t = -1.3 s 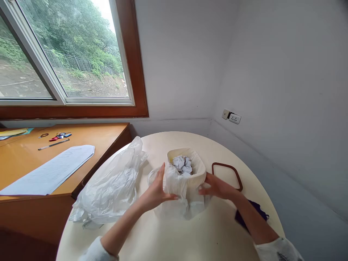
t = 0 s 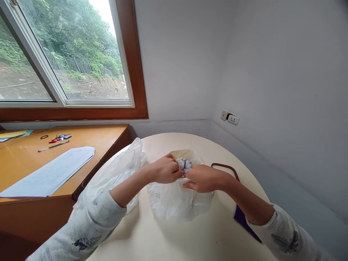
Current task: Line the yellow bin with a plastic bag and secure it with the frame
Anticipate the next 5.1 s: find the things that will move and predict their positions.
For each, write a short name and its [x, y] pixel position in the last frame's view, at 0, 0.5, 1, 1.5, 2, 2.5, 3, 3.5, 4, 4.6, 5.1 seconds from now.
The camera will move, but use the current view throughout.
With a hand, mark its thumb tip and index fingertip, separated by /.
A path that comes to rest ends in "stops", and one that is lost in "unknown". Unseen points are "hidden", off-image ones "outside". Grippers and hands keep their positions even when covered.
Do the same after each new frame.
brown square bin frame: [226, 173] [226, 173] [226, 173] [226, 173] [226, 173] [226, 173] [223, 176] [218, 164] [176, 143] [169, 152] [171, 153]
left hand: [183, 171]/[170, 178] [187, 193]/[176, 191] [185, 193]/[176, 191] [181, 189]/[176, 191] [177, 192]/[172, 164] unknown
right hand: [185, 185]/[193, 189] [186, 190]/[193, 192] [181, 178]/[181, 182] [184, 155]/[177, 156] [203, 155]/[200, 142] [187, 198]/[185, 171] [211, 174]/[208, 163] [218, 170]/[218, 173] [197, 168]/[188, 170] [194, 179]/[193, 150] [191, 179]/[195, 175]

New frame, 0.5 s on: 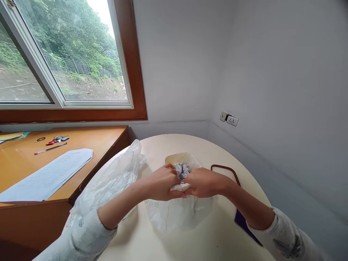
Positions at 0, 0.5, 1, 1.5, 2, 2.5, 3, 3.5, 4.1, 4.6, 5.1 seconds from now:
brown square bin frame: [226, 175] [226, 175] [226, 175] [226, 175] [226, 175] [224, 179] [218, 166] [180, 150] [178, 162] [177, 162] [182, 161]
left hand: [187, 196]/[176, 194] [185, 197]/[176, 194] [181, 192]/[176, 194] [177, 195]/[172, 166] unknown
right hand: [186, 193]/[194, 195] [181, 181]/[181, 185] [184, 158]/[177, 158] [203, 157]/[200, 144] [188, 201]/[184, 173] [211, 176]/[208, 164] [218, 172]/[218, 175] [198, 170]/[188, 173] [194, 182]/[193, 152] [191, 182]/[195, 177] [192, 180]/[196, 178]

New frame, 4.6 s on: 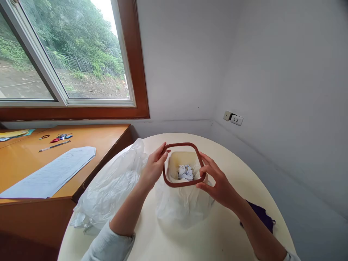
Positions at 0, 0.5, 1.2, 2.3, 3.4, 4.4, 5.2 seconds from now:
small yellow bin: [185, 179] [185, 179] [185, 179] [185, 179] [167, 149] stops
white plastic bag with crumpled paper: [184, 198] [184, 198] [184, 198] [184, 198] [169, 162] [166, 161] [166, 161]
brown square bin frame: [184, 165] [188, 164] [188, 167] [188, 168] [166, 139] stops
purple cloth: [259, 217] [259, 217] [259, 217] [259, 217] [256, 218] [159, 196] [160, 194]
left hand: [168, 150]/[167, 142] [178, 154]/[175, 146] [172, 162]/[173, 148] [189, 170]/[190, 166] [167, 149]/[167, 149] [148, 226]/[145, 240] outside/[170, 232]
right hand: [196, 184]/[201, 179] [197, 182]/[202, 180] [199, 182]/[201, 179] [198, 156]/[196, 145] [244, 230]/[248, 210] [156, 207]/[156, 188] unknown

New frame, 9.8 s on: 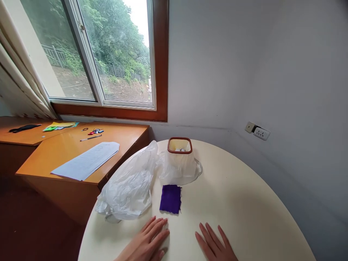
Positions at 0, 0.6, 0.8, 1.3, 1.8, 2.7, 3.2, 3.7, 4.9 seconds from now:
small yellow bin: [179, 154] [179, 154] [179, 154] [179, 154] [179, 153] [180, 156] [181, 162] [183, 173] [183, 187]
white plastic bag with crumpled paper: [179, 167] [179, 167] [179, 167] [179, 167] [178, 168] [180, 171] [180, 177] [182, 189] [184, 204]
brown square bin frame: [180, 146] [180, 146] [180, 146] [180, 146] [180, 145] [182, 147] [182, 150] [186, 161] [185, 171]
left hand: [162, 249]/[173, 233] [161, 251]/[173, 232] [160, 248]/[172, 235] [173, 182]/[171, 189] [166, 156]/[165, 161] [170, 157]/[167, 151] [175, 166]/[164, 143] [182, 185]/[169, 148] [181, 198]/[169, 162]
right hand: outside/[196, 234] outside/[195, 235] outside/[196, 236] [193, 182]/[189, 182] [181, 152]/[179, 150] [184, 156]/[181, 155] [187, 162]/[183, 160] [196, 178]/[191, 177] [195, 184]/[192, 185]

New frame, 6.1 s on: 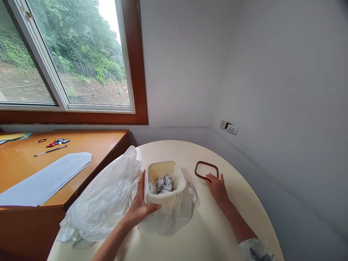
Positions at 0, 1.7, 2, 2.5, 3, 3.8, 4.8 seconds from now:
small yellow bin: [165, 190] [165, 190] [165, 190] [165, 190] [165, 190] [165, 190] [167, 159]
white plastic bag with crumpled paper: [167, 205] [171, 196] [169, 182] [168, 202] [167, 171] [169, 152] [234, 145]
brown square bin frame: [207, 172] [201, 192] stops
left hand: [160, 203]/[145, 169] [147, 172]/[146, 170] [135, 157]/[134, 160] [103, 216]/[114, 199] [108, 158]/[112, 168] [157, 170]/[150, 154] [164, 161]/[162, 162]
right hand: [206, 179]/[204, 178] [191, 161]/[191, 163] [200, 155]/[198, 154] [218, 194]/[209, 177] [211, 172]/[211, 175] [175, 134]/[175, 134] [252, 117]/[256, 110]

